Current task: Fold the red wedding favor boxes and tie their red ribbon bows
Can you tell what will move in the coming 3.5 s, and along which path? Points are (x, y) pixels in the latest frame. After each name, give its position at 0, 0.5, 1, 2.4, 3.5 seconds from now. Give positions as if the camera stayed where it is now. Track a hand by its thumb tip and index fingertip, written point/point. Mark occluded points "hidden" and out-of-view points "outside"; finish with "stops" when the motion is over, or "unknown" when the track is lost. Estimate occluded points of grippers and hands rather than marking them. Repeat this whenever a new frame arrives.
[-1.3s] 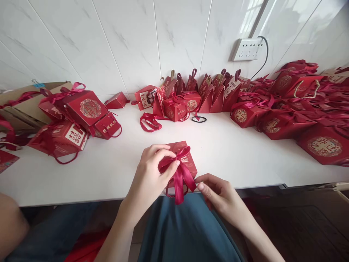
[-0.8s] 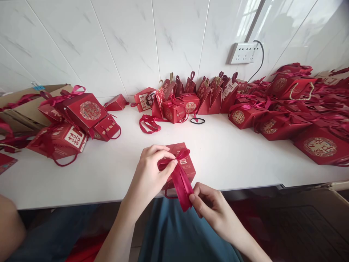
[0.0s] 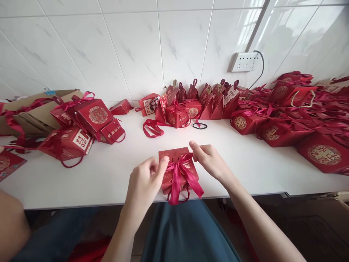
left hand: (165, 158)/(149, 177) (165, 161)/(161, 174) (160, 161)/(160, 172) (153, 156)/(151, 155) (154, 165)/(159, 167)
right hand: (188, 141)/(201, 160) (190, 158)/(197, 170) (192, 159)/(196, 168) (185, 186)/(187, 174) (189, 231)/(187, 237)

